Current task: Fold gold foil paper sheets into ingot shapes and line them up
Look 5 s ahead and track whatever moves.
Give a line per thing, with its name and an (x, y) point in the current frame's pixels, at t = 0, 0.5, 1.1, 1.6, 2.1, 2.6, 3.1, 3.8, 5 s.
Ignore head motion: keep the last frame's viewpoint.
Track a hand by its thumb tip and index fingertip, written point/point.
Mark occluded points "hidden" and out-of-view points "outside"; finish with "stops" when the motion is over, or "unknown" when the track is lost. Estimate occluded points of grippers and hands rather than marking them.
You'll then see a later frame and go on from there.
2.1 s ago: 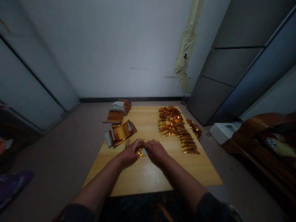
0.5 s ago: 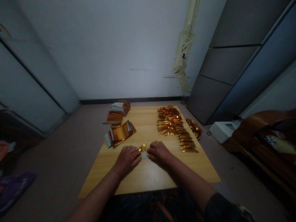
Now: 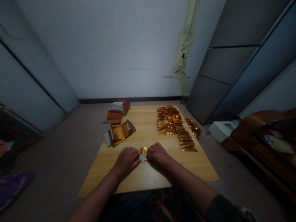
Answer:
folded gold foil ingot: (143, 154) (143, 153) (143, 152) (144, 151) (144, 151) (144, 151) (144, 150) (145, 149) (145, 148)
left hand: (140, 160)/(141, 157) (138, 161)/(142, 156) (139, 154)/(140, 157) (138, 151)/(139, 154) (140, 149)/(138, 153) (141, 148)/(138, 152) (140, 148)/(138, 151) (141, 148)/(139, 150) (141, 147)/(144, 148)
right hand: (147, 158)/(148, 159) (148, 155)/(148, 158) (148, 155)/(148, 156) (149, 151)/(150, 153) (150, 152)/(150, 151) (151, 150)/(150, 150) (151, 150)/(150, 151) (150, 149)/(150, 150) (150, 146)/(151, 146)

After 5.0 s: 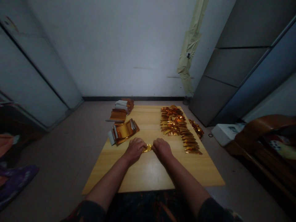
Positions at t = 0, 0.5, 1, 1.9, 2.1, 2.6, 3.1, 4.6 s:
folded gold foil ingot: (148, 148) (148, 148) (146, 149) (148, 148) (148, 148) (145, 149) (143, 150) (142, 150)
left hand: (144, 146)/(147, 148) (143, 149)/(147, 148) (143, 149)/(148, 148) (142, 149)/(148, 147) (142, 149)/(148, 147) (143, 149)/(146, 149) (140, 151)/(138, 154) (138, 151)/(139, 149)
right hand: (153, 146)/(154, 146) (153, 146)/(154, 146) (150, 148)/(150, 149) (156, 150)/(152, 149) (158, 150)/(154, 149) (149, 148)/(147, 147) (148, 151)/(144, 147) (145, 149)/(145, 146)

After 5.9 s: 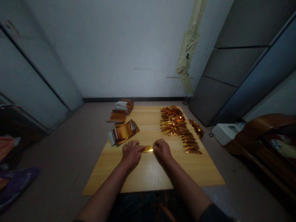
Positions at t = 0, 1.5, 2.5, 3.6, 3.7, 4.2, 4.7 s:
folded gold foil ingot: (148, 149) (151, 148) (148, 141) (150, 142) (150, 142) (153, 143) (177, 128)
left hand: (140, 151)/(146, 147) (149, 149)/(151, 148) (150, 142)/(143, 132) (151, 142)/(150, 136) (151, 141)/(150, 137) (151, 139)/(150, 138) (154, 147)/(151, 137)
right hand: (156, 147)/(154, 148) (154, 151)/(154, 151) (154, 142)/(153, 146) (156, 142)/(155, 145) (156, 142)/(155, 145) (157, 143)/(156, 141) (179, 129)/(178, 129)

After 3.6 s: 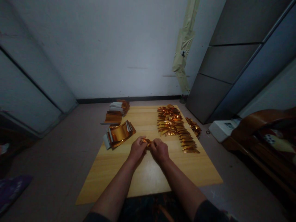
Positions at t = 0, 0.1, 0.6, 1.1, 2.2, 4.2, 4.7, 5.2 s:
folded gold foil ingot: (147, 143) (147, 143) (150, 144) (174, 128) (178, 121) hidden hidden hidden
gold foil sheet with white back: (119, 134) (119, 134) (119, 134) (119, 134) (119, 134) hidden (149, 127) (151, 137)
left hand: (148, 143)/(146, 137) (147, 142)/(146, 138) (147, 140)/(146, 139) (151, 148)/(148, 138) (150, 149)/(150, 144) unknown
right hand: (153, 143)/(152, 146) (153, 143)/(152, 146) (154, 144)/(153, 142) (176, 129)/(175, 129) (180, 119)/(180, 119) (154, 141)/(153, 142) (156, 139)/(153, 138) (155, 138)/(156, 131)

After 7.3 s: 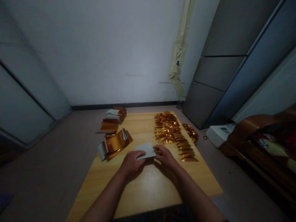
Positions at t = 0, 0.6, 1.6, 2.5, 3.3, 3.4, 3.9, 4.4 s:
left hand: (143, 160)/(146, 155) (139, 152)/(138, 142) (140, 153)/(141, 149) (139, 153)/(139, 150) (139, 153)/(139, 148) (140, 153)/(139, 148) (140, 155)/(139, 148) (139, 156)/(138, 148)
right hand: (155, 157)/(153, 151) (150, 146)/(149, 148) (149, 143)/(150, 146) (150, 143)/(150, 144) (150, 146)/(149, 146) (149, 150)/(148, 150) (148, 153)/(149, 153) (151, 154)/(151, 153)

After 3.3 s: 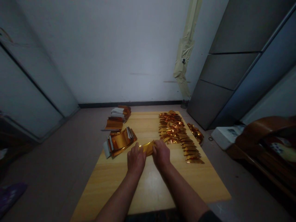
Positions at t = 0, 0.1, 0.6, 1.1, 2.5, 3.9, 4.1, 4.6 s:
left hand: (143, 152)/(143, 147) (143, 151)/(143, 147) (143, 154)/(142, 147) (143, 154)/(142, 147) (143, 153)/(142, 147) (139, 148)/(140, 150) stops
right hand: (153, 146)/(152, 145) (153, 149)/(152, 149) (151, 152)/(153, 152) (154, 153)/(155, 152) (153, 155)/(150, 152) (153, 148)/(151, 149) stops

